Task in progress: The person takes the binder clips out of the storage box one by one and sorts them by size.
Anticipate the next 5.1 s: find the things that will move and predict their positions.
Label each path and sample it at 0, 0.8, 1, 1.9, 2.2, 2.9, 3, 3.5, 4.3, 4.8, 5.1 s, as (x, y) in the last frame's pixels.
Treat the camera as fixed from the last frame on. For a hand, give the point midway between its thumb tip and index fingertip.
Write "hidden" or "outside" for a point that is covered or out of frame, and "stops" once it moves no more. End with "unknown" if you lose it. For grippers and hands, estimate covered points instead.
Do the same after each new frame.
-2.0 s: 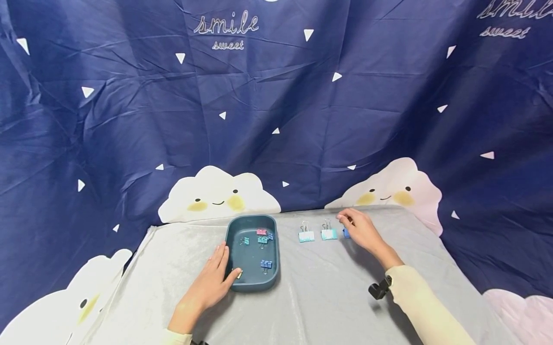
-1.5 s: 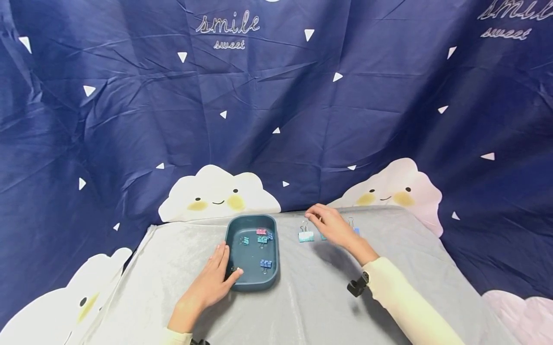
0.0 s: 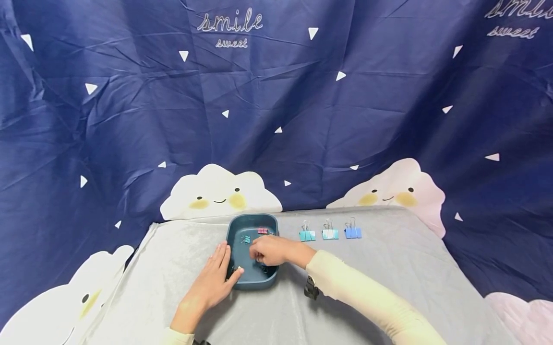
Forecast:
medium blue binder clip: (267, 264) (267, 263) (268, 263) (262, 259) (260, 257) (260, 258) (260, 257) (264, 253) (285, 239) (301, 238) (305, 241)
right hand: (263, 259) (274, 263) (273, 264) (265, 264) (266, 261) (264, 258) (265, 257) (270, 249) (293, 237) (309, 237) (315, 240)

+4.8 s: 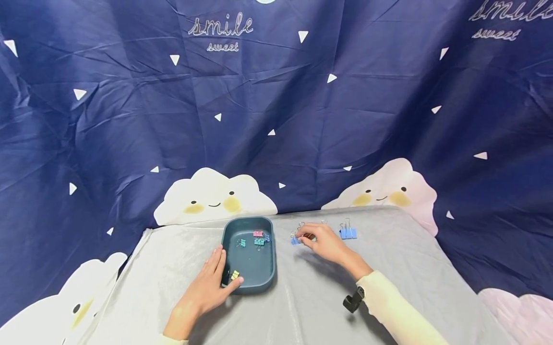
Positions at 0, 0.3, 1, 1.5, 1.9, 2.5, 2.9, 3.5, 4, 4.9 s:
medium blue binder clip: (296, 240) (300, 242) (303, 253) (306, 258) stops
right hand: (304, 239) (310, 242) (313, 251) (315, 256) (315, 256) (314, 255) (314, 249) (303, 242) (286, 236) (258, 235)

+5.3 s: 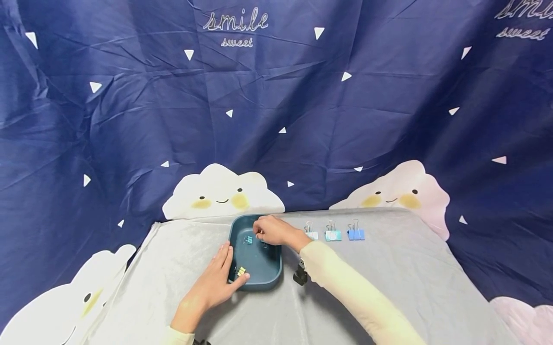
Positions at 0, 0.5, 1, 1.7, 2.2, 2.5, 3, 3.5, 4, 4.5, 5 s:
medium teal binder clip: (265, 242) (263, 244) (261, 246) (261, 248) (261, 250) (262, 249) (265, 245) (270, 242) (278, 238) (291, 234) (304, 235)
right hand: (263, 235) (265, 246) (269, 247) (267, 244) (268, 245) (269, 244) (273, 242) (278, 239) (290, 235) (300, 233) (313, 233)

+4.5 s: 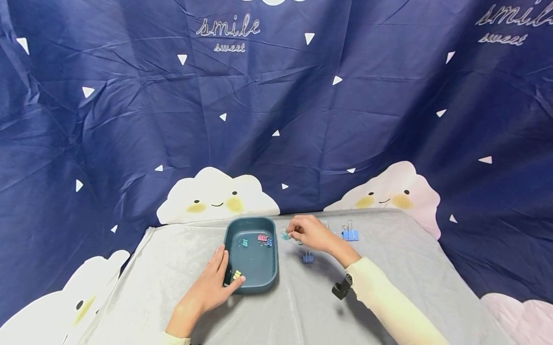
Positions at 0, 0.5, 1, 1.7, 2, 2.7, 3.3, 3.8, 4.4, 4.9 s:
medium teal binder clip: (286, 236) (299, 236) (312, 238) (326, 244) (331, 247) (333, 256) stops
right hand: (294, 234) (307, 235) (321, 237) (337, 244) (341, 247) (342, 255) (343, 255) (342, 254) (341, 245) (323, 235)

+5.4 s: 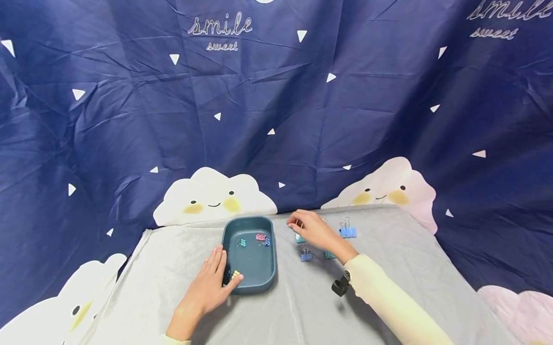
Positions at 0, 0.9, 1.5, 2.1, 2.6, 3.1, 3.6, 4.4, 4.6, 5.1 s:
pink binder clip: (260, 237) (260, 237) hidden hidden (258, 254) (256, 260) (255, 264) (254, 254) (254, 256) (256, 251)
small dark blue binder clip: (266, 242) (266, 242) hidden hidden (265, 259) (264, 267) stops
right hand: (294, 225) (263, 229) (259, 233) (262, 241) (263, 248) (265, 256) (260, 265) (260, 253) (259, 253) (262, 247)

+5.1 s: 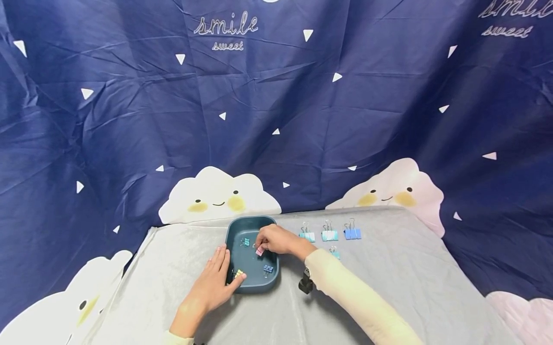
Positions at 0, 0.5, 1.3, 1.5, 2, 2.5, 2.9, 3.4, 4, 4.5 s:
pink binder clip: (259, 251) (261, 246) (274, 243) (281, 240) (300, 238) (320, 239) (336, 240) (349, 243) (359, 250) (359, 252)
right hand: (265, 247) (268, 243) (280, 240) (287, 238) (306, 236) (325, 237) (342, 239) (356, 241) (367, 247) (367, 250)

